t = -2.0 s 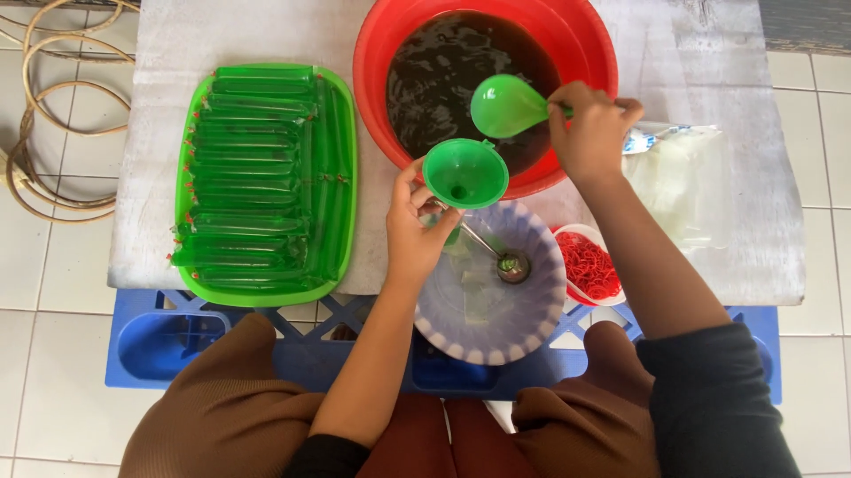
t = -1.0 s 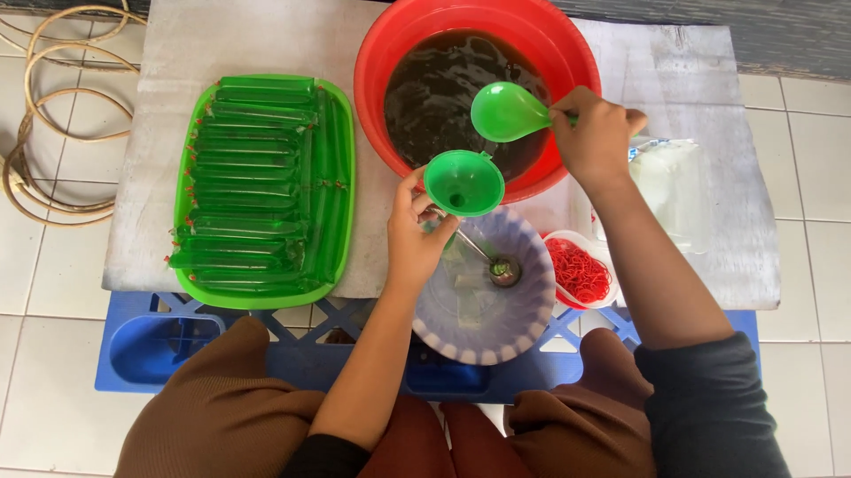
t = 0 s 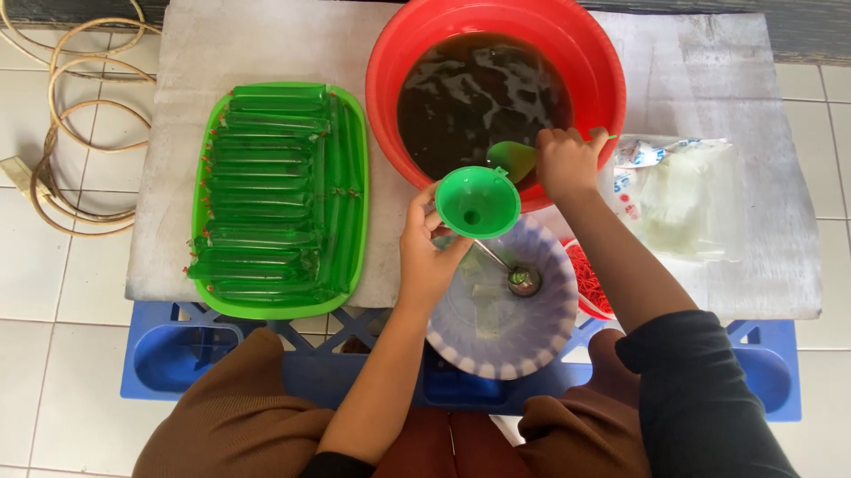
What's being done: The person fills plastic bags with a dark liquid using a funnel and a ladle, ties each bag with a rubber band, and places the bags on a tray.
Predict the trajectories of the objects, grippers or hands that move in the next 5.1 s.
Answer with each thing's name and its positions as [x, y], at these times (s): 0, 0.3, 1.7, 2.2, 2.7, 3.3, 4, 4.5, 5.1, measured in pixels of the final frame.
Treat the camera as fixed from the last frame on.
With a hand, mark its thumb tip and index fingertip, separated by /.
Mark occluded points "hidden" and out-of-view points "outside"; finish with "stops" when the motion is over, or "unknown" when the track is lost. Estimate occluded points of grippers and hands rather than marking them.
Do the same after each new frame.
green plastic funnel: [477, 203] [467, 199] [457, 195] [451, 198] [471, 208] [469, 206] [461, 205] [517, 196] [456, 302]
green plastic ladle: [515, 159] [501, 154] [512, 160] [496, 154] [505, 151] [524, 171] [464, 282] [465, 289] [465, 289]
left hand: [480, 227]/[440, 182] [473, 222]/[433, 180] [465, 226]/[427, 183] [460, 227]/[422, 185] [472, 235]/[441, 194] [475, 234]/[437, 192] [469, 230]/[432, 191] [463, 228]/[433, 191] [491, 246]/[480, 207]
right hand: [553, 149]/[547, 148] [538, 149]/[534, 152] [549, 151]/[550, 149] [536, 151]/[534, 151] [568, 143]/[560, 148] [573, 170]/[569, 168] [504, 279]/[502, 264] [547, 223]/[547, 209] [491, 250]/[486, 236]

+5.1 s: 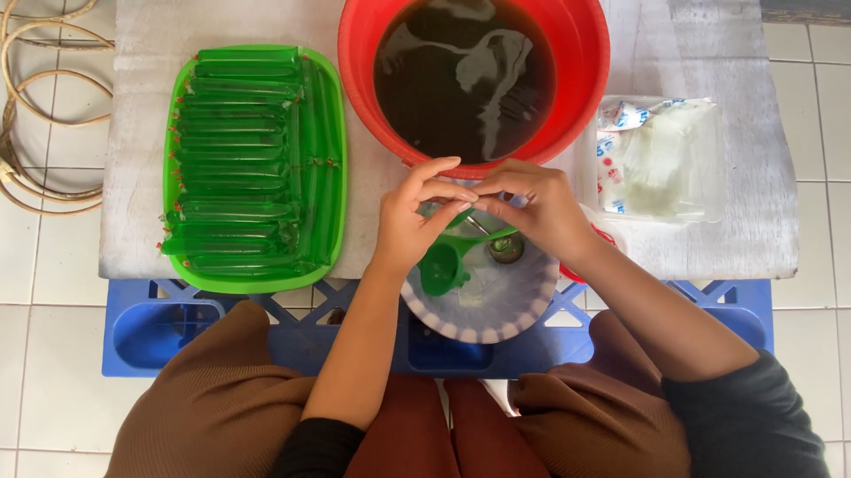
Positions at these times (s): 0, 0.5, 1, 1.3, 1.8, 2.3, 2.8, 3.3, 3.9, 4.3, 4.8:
long narrow plastic bag: [445, 212] [467, 176] [462, 176] [470, 184] [512, 220] [487, 260] [454, 201] [452, 214] [444, 228] [469, 227] [478, 228]
left hand: [471, 203]/[459, 161] [452, 154]/[478, 141] [448, 128]/[469, 139] [483, 153]/[481, 141] [520, 198]/[518, 181] [516, 209]/[507, 207] [466, 140]/[459, 139] [476, 137]/[472, 137] [465, 137]/[457, 146] [472, 132]/[467, 142] [481, 142]/[481, 148]
right hand: [471, 206]/[466, 192] [476, 137]/[475, 134] [476, 111]/[473, 111] [490, 147]/[489, 142] [513, 190]/[539, 167] [492, 227]/[447, 259] [428, 206]/[456, 199] [438, 209]/[436, 200] [447, 216]/[435, 217] [475, 228]/[463, 224] [482, 229]/[473, 212]

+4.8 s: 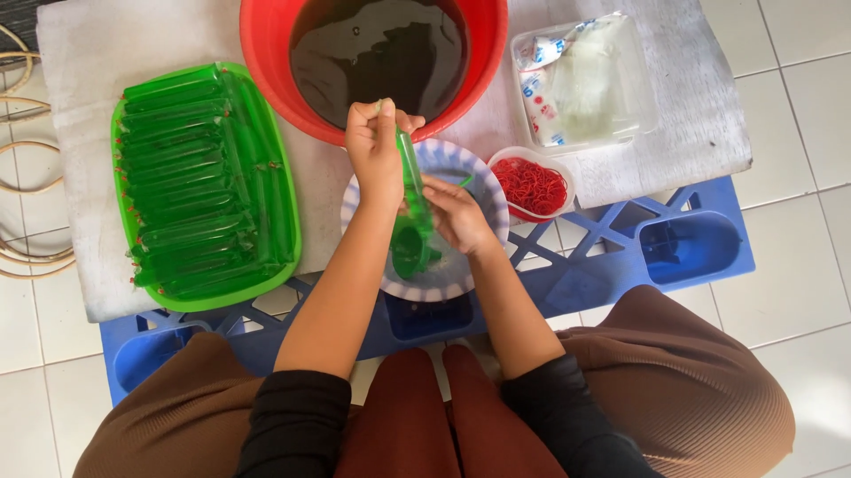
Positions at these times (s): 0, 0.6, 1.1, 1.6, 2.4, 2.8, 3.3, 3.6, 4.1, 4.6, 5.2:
long narrow plastic bag: [412, 189] [410, 183] [408, 179] [406, 181] [401, 182] [397, 177] [462, 266] [590, 101] [456, 276] [436, 222] [417, 168]
red rubber band: hidden hidden hidden [534, 170] [414, 152] [403, 164] hidden hidden hidden [424, 155] [431, 133]
left hand: [385, 104]/[388, 110] [398, 124]/[399, 133] [407, 137]/[409, 144] [412, 144]/[410, 148] [415, 151]/[409, 152] [398, 138]/[396, 138] [420, 170]/[411, 164] [473, 128]/[469, 112] [436, 136]/[434, 131] [415, 138]/[412, 129] [420, 136]/[418, 131]
right hand: [420, 190]/[409, 176] [530, 167]/[525, 162] [520, 161]/[520, 162] [536, 171]/[535, 168] [413, 158]/[411, 153] [421, 178]/[414, 177] [445, 170]/[438, 167] [435, 198]/[422, 209] [450, 154]/[455, 151] [472, 172]/[466, 182] [454, 144]/[440, 114]

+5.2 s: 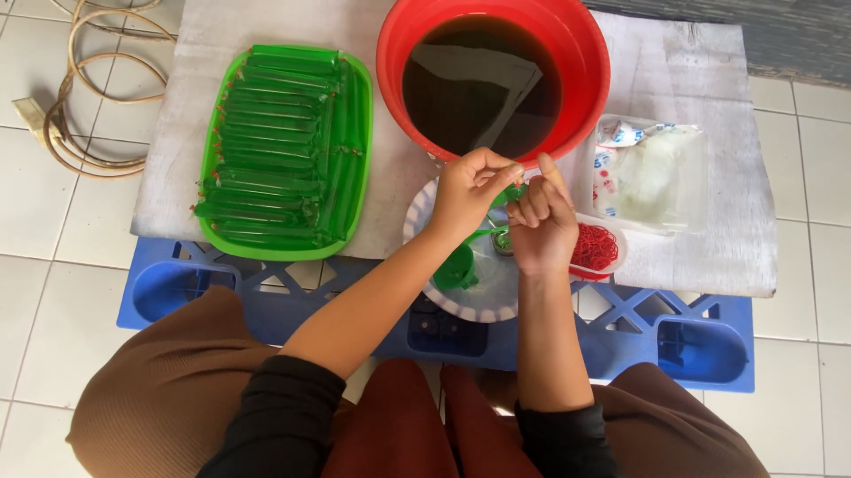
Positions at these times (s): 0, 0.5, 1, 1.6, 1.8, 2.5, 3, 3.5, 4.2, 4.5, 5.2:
long narrow plastic bag: [507, 195] [479, 208] [460, 218] [459, 224] [464, 219] [457, 214] stops
red rubber band: [529, 171] [500, 174] [477, 189] [481, 200] [485, 196] hidden hidden hidden hidden hidden hidden
left hand: [522, 170]/[519, 166] [497, 178]/[494, 173] [482, 181]/[480, 176] [477, 200]/[468, 205] [477, 196]/[472, 203] [467, 193]/[455, 198] [468, 198]/[464, 202] [461, 198]/[455, 198] [464, 190]/[456, 190] [466, 191]/[453, 192] [447, 174]/[458, 166]
right hand: [544, 186]/[541, 158] [498, 174]/[491, 171] [468, 192]/[473, 191] [470, 201]/[475, 202] [468, 203]/[478, 201] [464, 205]/[472, 200] [468, 203]/[471, 199] [470, 198]/[467, 196] [480, 195]/[482, 195] [480, 193]/[478, 196] [470, 185]/[465, 186]

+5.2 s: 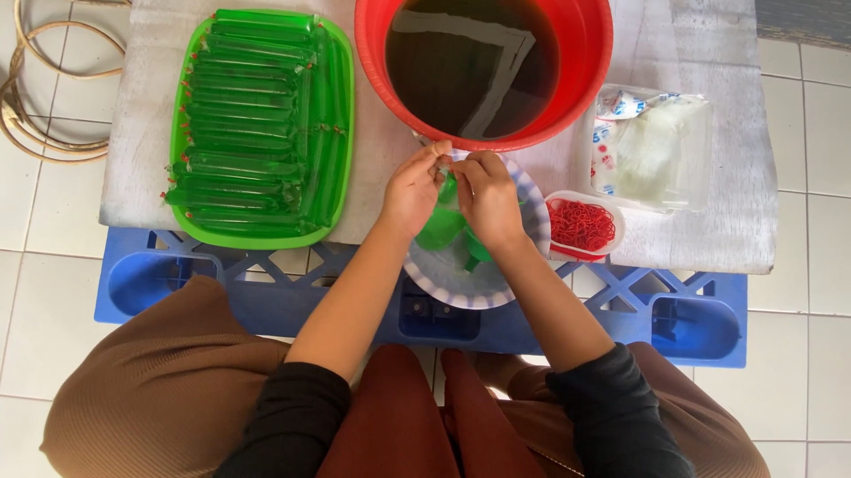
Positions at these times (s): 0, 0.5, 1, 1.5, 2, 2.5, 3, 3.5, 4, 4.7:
left hand: [434, 155]/[446, 147] [448, 158]/[456, 141] [452, 155]/[462, 140] [473, 177]/[470, 156] [475, 185]/[468, 174] [477, 177]/[473, 172] [473, 165]/[468, 166] [469, 169]/[470, 168] [475, 177]/[474, 178] [467, 181]/[459, 172]
right hand: [460, 168]/[454, 169] [462, 177]/[457, 175] [464, 178]/[459, 173] [465, 168]/[464, 162] [471, 168]/[466, 176] [473, 169]/[480, 176] [475, 198]/[472, 204] [488, 177]/[480, 168] [477, 176]/[471, 158] [470, 170]/[467, 158]

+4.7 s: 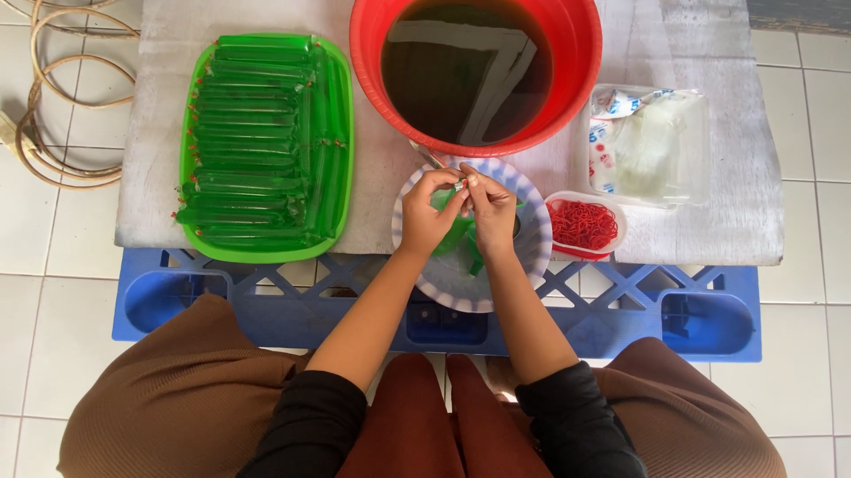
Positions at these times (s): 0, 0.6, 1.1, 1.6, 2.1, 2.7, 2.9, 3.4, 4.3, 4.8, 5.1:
red rubber band: [465, 183] [463, 182] [473, 186] [467, 185] [462, 185] [457, 186] [454, 181] [447, 185] stops
left hand: [467, 188]/[459, 179] [469, 186]/[457, 184] [468, 178]/[473, 186] [463, 181]/[458, 184] [431, 196]/[442, 191] [446, 189]/[434, 188] [452, 184]/[442, 186] [449, 176]/[450, 178] [449, 180]/[447, 179] [446, 181]/[451, 178] [441, 177]/[446, 174]
right hand: [471, 177]/[467, 165] [460, 183]/[465, 175] [462, 186]/[465, 183] [460, 188]/[462, 184] [447, 199]/[456, 199] [453, 190]/[452, 187] [455, 187]/[451, 185] [451, 192]/[467, 180] [451, 190]/[468, 180] [450, 196]/[463, 181] [446, 191]/[460, 183]

